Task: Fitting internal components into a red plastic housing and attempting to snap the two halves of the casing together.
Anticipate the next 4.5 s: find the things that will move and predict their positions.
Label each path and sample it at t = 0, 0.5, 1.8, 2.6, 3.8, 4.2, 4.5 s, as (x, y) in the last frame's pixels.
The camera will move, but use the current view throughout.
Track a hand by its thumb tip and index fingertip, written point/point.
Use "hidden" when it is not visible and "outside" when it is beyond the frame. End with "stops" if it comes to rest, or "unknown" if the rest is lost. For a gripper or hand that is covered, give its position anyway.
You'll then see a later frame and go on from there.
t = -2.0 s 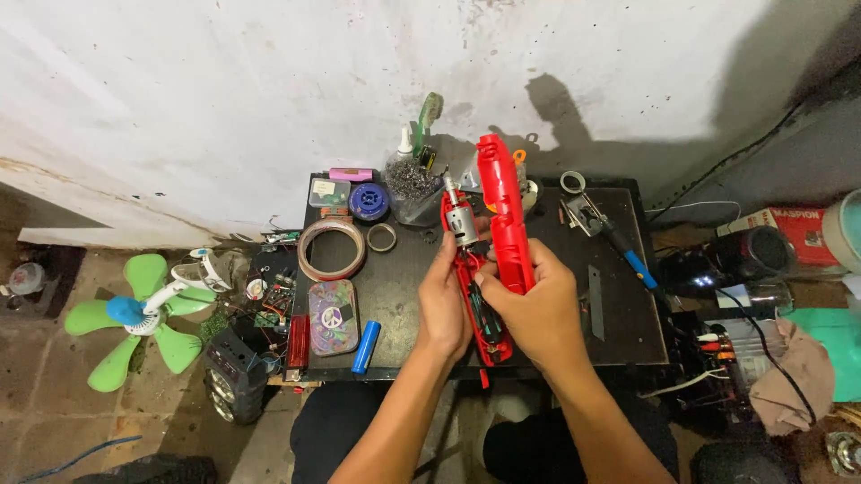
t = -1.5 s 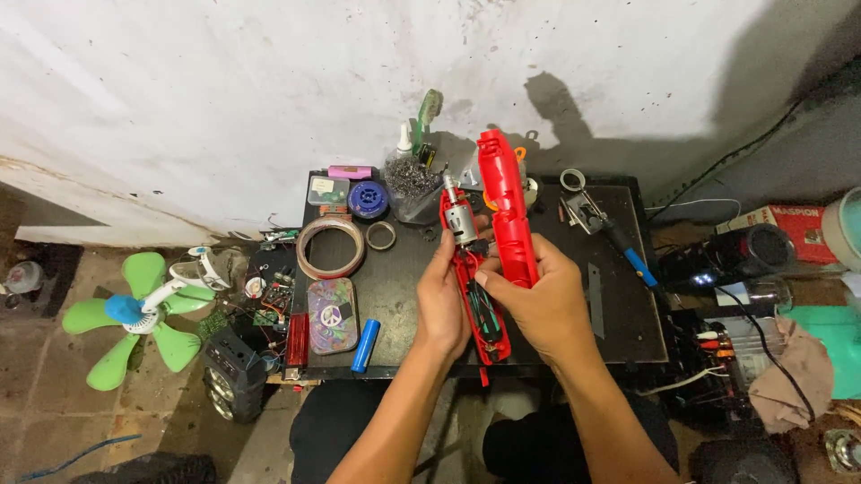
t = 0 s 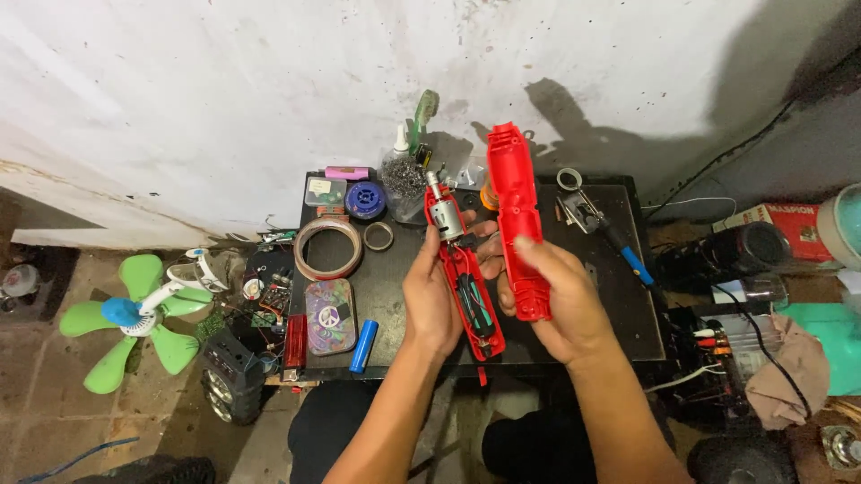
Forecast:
red housing half with motor and battery: (463, 273) (464, 273) (475, 276) (473, 274) (476, 274) stops
red housing cover half: (519, 222) (528, 224) (507, 208) (503, 211) (508, 207) (517, 209) (519, 208)
left hand: (431, 230)/(473, 215) (430, 230)/(474, 215) (454, 230)/(477, 211) (454, 226)/(469, 207) (452, 231)/(469, 213) (455, 232)/(475, 213) (466, 236)/(487, 214)
right hand: (524, 235)/(492, 247) (560, 216)/(492, 247) (469, 264)/(486, 248) (475, 269)/(488, 251) (472, 268)/(491, 249) (474, 265)/(497, 253) (464, 266)/(485, 252)

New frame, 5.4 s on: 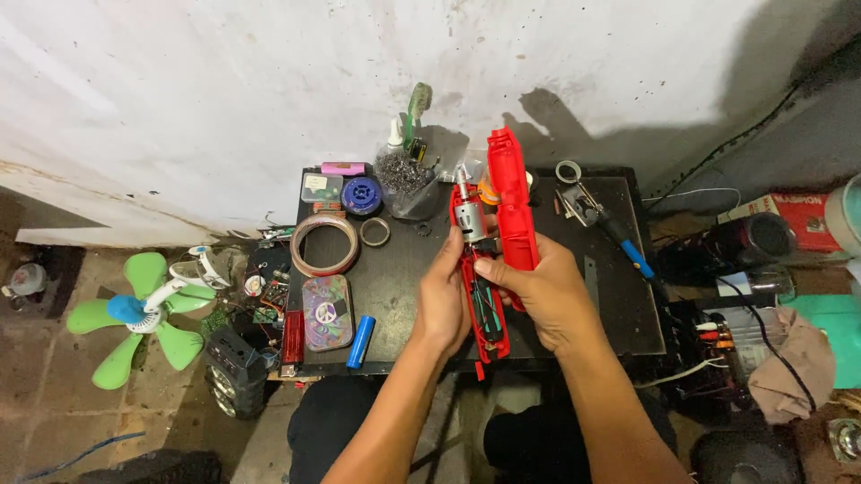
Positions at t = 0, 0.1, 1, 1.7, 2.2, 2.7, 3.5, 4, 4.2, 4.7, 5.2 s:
red housing half with motor and battery: (479, 274) (479, 275) (481, 276) (476, 274) (480, 273) (468, 269) (465, 269) (461, 267) (458, 264) (451, 258) (450, 258)
red housing cover half: (513, 200) (513, 201) (505, 203) (500, 204) (502, 202) (502, 210) (493, 214) (514, 201) (692, 217) (645, 211) (609, 207)
left hand: (462, 230)/(484, 213) (457, 230)/(481, 212) (458, 224)/(473, 210) (450, 226)/(485, 211) (453, 222)/(482, 208) (435, 218)/(482, 204) (430, 217)/(475, 207) (427, 218)/(476, 207) (422, 215)/(472, 205) (409, 209)/(464, 197) (407, 211)/(462, 198)
right hand: (467, 260)/(488, 252) (467, 261)/(487, 251) (455, 266)/(481, 253) (469, 270)/(484, 257) (469, 266)/(487, 256) (462, 280)/(481, 250) (454, 283)/(474, 252) (477, 255)/(493, 246) (547, 270)/(575, 252) unknown

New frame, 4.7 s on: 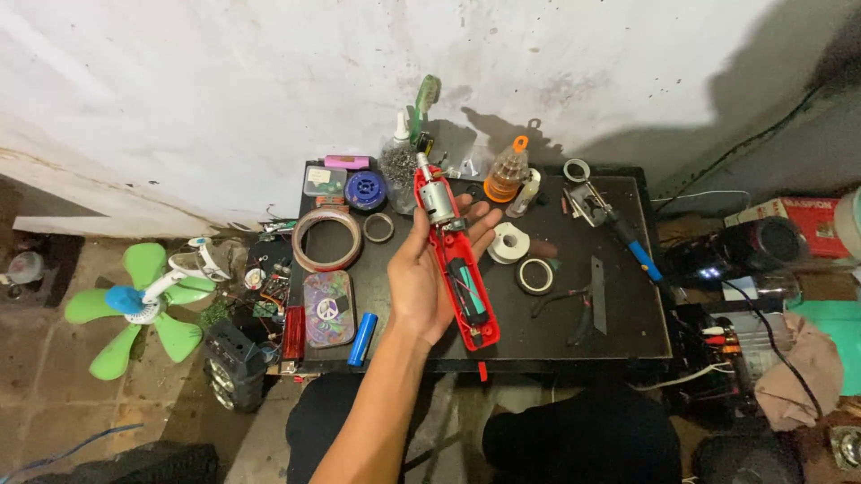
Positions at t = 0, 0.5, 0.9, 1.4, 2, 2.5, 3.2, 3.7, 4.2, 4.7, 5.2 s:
red housing half with motor and battery: (456, 259) (455, 260) (459, 263) (476, 283) (476, 271) (467, 267) (459, 270) (459, 260) (461, 263) (476, 275) (468, 277)
red housing cover half: (663, 218) (624, 212) (599, 208) (519, 244) (513, 241) (488, 239) (475, 246) (464, 247) (464, 254) (479, 269) (470, 271)
left hand: (415, 209)/(471, 197) (413, 210)/(469, 198) (414, 212)/(474, 200) (429, 228)/(484, 217) (430, 225)/(491, 212) (420, 228)/(470, 211) (418, 229)/(462, 210) (417, 228)/(462, 203) (422, 233)/(463, 208) (464, 227)/(478, 219) (462, 226)/(474, 218)

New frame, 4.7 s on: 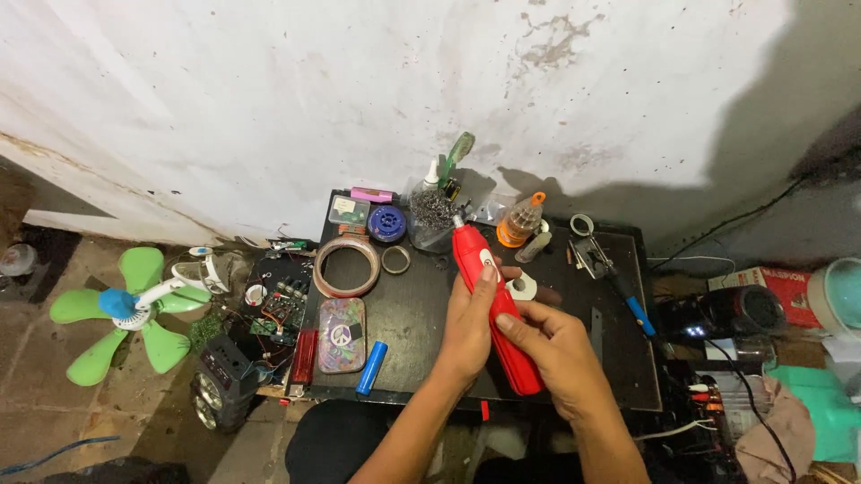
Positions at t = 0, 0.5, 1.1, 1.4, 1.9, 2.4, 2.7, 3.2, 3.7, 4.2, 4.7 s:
red housing half with motor and battery: (494, 315) (485, 316) (474, 309) (470, 309) (476, 310) (512, 292) (525, 289) (521, 289) (467, 297) (425, 311) (415, 308)
red housing cover half: (496, 309) (488, 311) (476, 303) (471, 303) (477, 304) (514, 285) (527, 282) (522, 284) (473, 290) (430, 304) (420, 301)
left hand: (488, 270)/(498, 263) (487, 269)/(495, 261) (459, 249)/(486, 255) (457, 251)/(486, 253) (464, 251)/(491, 255) (470, 261)/(480, 248) (475, 268)/(477, 247) (461, 270)/(465, 243) (383, 264)/(420, 229) (351, 267)/(396, 241) (338, 265)/(385, 239)
right hand: (500, 322)/(491, 305) (501, 312)/(481, 304) (481, 317)/(472, 338) (467, 317)/(455, 338) (473, 332)/(469, 348) (558, 303)/(548, 305) (571, 299)/(562, 289) (561, 309)/(561, 280) (490, 338)/(523, 298) (443, 356)/(478, 312) (446, 360)/(475, 316)

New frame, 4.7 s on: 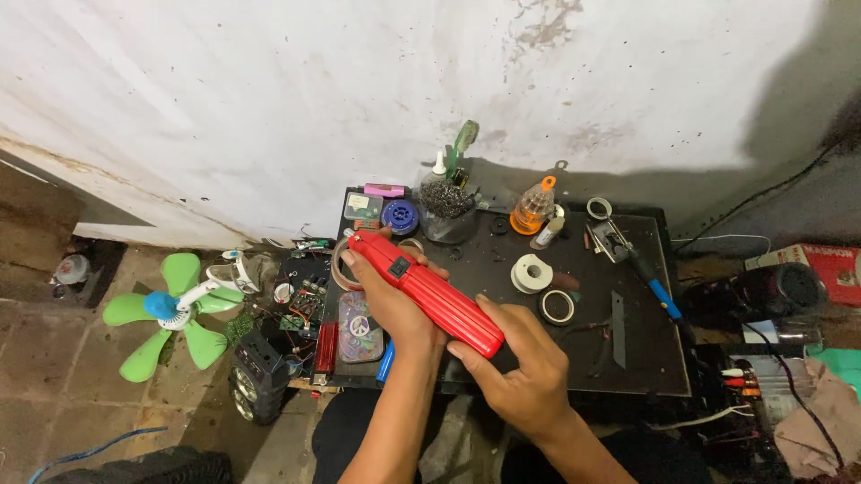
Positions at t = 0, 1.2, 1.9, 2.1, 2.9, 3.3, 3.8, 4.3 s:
red housing half with motor and battery: (422, 294) (423, 292) (425, 290) (427, 292) (427, 294) (436, 298) (437, 300) (451, 282)
red housing cover half: (428, 288) (429, 285) (430, 283) (432, 286) (432, 287) (443, 293) (444, 293) (455, 276)
left hand: (348, 257)/(393, 230) (360, 251)/(399, 229) (370, 250)/(422, 250) (369, 251)/(436, 265) (360, 254)/(415, 240) (376, 254)/(425, 240) (378, 256)/(425, 244) (390, 256)/(437, 242)
right hand: (454, 344)/(480, 300) (451, 343)/(484, 322) (448, 342)/(501, 343) (452, 343)/(507, 344) (449, 347)/(504, 351) (439, 352)/(500, 350) (445, 342)/(486, 315) (479, 319)/(493, 288)

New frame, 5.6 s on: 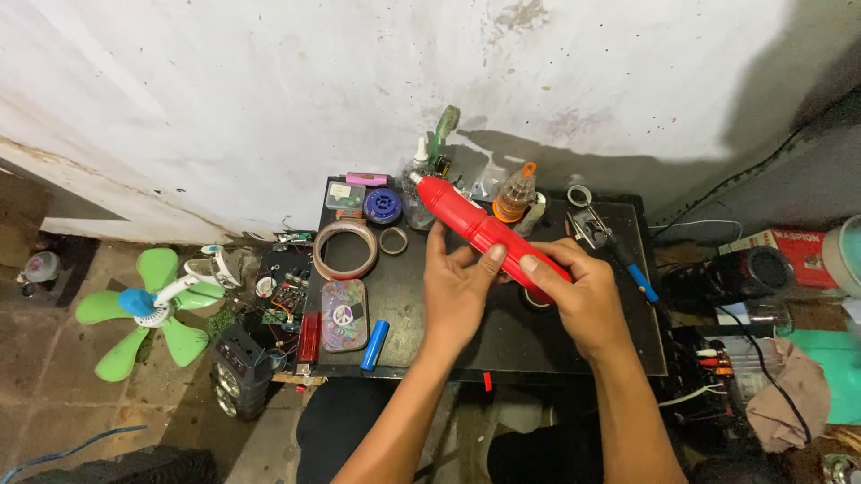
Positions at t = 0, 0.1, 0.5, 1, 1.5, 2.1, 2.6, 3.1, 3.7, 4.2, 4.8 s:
red housing half with motor and battery: (491, 243) (488, 243) (478, 241) (447, 240) (436, 243) (433, 242) (461, 233) stops
red housing cover half: (494, 237) (491, 237) (481, 234) (450, 232) (437, 232) (433, 232) (464, 225) stops
left hand: (503, 246)/(451, 215) (498, 243)/(449, 214) (473, 233)/(445, 211) (421, 227)/(438, 213) (407, 225)/(443, 217) (410, 228)/(440, 215) (460, 242)/(418, 204) (464, 241)/(412, 200) (460, 239)/(413, 208) (452, 237)/(417, 210) (468, 241)/(407, 202)
right hand: (521, 261)/(519, 251) (532, 255)/(520, 253) (582, 239)/(531, 243) (550, 281)/(498, 240) (494, 307)/(476, 239) (473, 313)/(472, 235) (515, 273)/(526, 240) (515, 272)/(522, 241) (507, 290)/(520, 238) (493, 281)/(514, 242) (512, 275)/(523, 241)

